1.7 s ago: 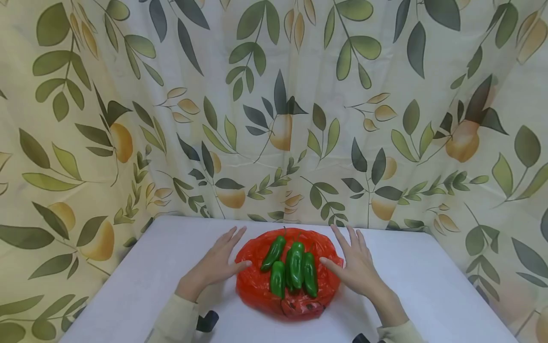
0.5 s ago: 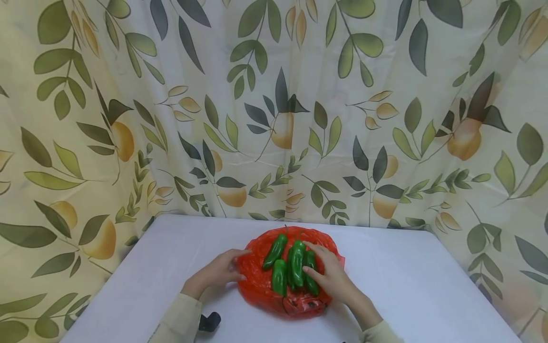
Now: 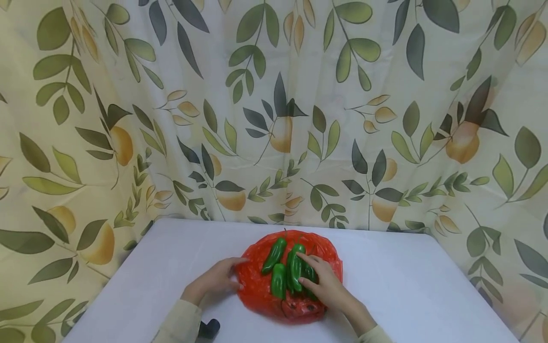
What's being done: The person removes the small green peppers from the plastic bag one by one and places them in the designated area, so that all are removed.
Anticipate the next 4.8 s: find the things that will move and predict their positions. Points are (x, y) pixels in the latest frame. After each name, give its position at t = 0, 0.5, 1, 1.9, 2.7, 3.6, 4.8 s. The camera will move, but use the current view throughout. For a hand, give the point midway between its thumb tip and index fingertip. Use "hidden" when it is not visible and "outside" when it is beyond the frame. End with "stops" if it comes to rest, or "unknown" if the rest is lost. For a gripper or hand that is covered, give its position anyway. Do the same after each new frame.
small green pepper: (296, 267) (295, 267) (294, 268) (306, 256) (347, 248) (357, 261) (350, 269)
right hand: (306, 265) (304, 267) (303, 271) (313, 257) (353, 250) (365, 259) (361, 260)

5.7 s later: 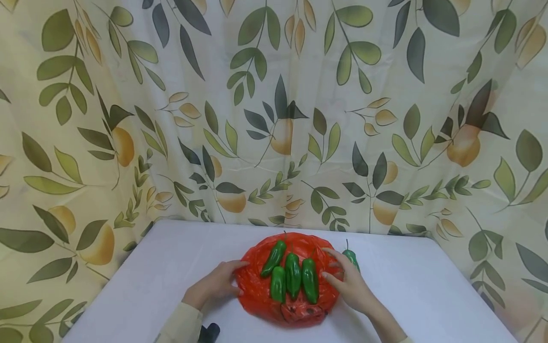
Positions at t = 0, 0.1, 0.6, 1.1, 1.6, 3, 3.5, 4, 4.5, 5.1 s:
small green pepper: (310, 281) (310, 281) (310, 281) (309, 280) (309, 281) (336, 260) (347, 258) (361, 257) (370, 261) (371, 270)
right hand: (330, 259) (324, 261) (316, 273) (312, 277) (312, 279) (343, 254) (354, 250) (369, 249) (377, 254) (378, 261)

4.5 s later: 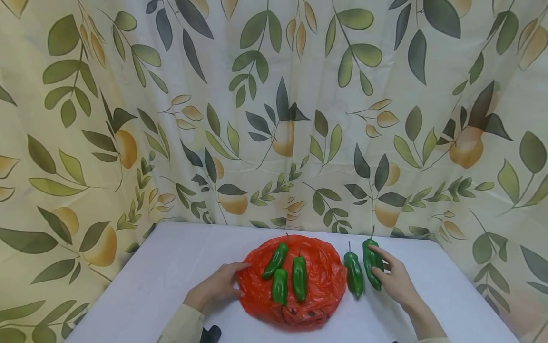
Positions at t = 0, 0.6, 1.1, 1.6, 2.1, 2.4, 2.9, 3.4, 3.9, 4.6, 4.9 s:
small green pepper: (372, 263) (373, 272) (373, 277) stops
right hand: (380, 256) (380, 264) (377, 267) (377, 265) (378, 256) (372, 252) (343, 259) (316, 267) (307, 282) stops

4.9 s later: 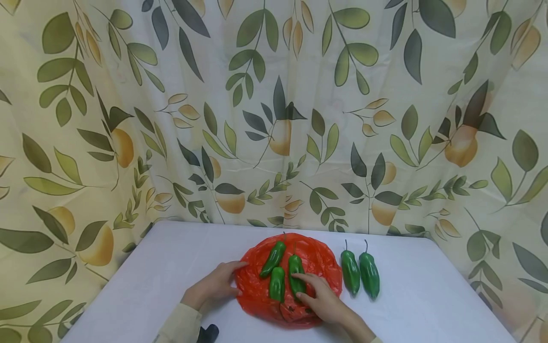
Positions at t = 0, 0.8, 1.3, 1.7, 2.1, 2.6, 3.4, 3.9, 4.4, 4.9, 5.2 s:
small green pepper: (296, 276) (297, 280) (304, 273) (314, 262) (324, 255) (342, 251) (362, 245) (371, 246) (382, 254) (388, 267) (390, 273)
right hand: (302, 284) (303, 285) (313, 279) (324, 268) (333, 261) (350, 255) (370, 249) (377, 251) (388, 255) (395, 267) (396, 272)

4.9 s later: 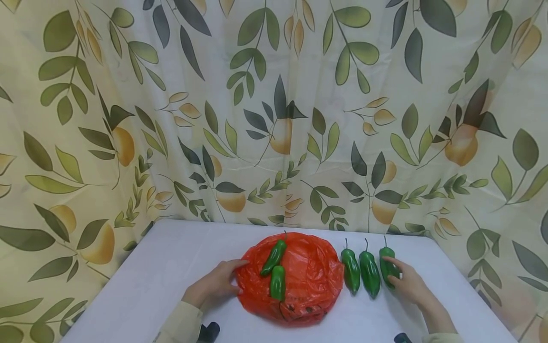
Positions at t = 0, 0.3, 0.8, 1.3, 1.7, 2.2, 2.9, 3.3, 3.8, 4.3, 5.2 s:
right hand: (395, 265) (397, 270) (396, 272) (397, 270) (403, 266) (402, 256) (384, 251) (372, 251) (354, 254) (326, 270) (287, 295)

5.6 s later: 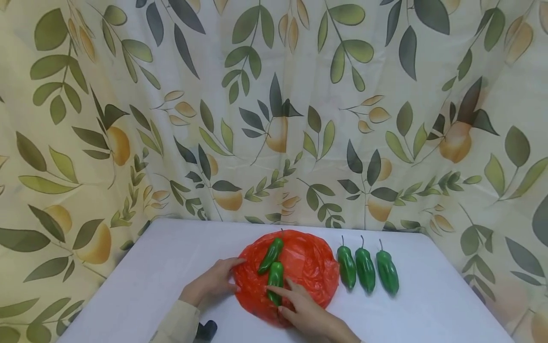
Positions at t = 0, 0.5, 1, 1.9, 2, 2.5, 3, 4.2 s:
small green pepper: (276, 283) (276, 283) (276, 282) (279, 281) (279, 281) (282, 276) (289, 267) (313, 245)
right hand: (280, 299) (280, 300) (281, 298) (286, 287) (284, 291) (286, 289) (299, 274) (331, 250)

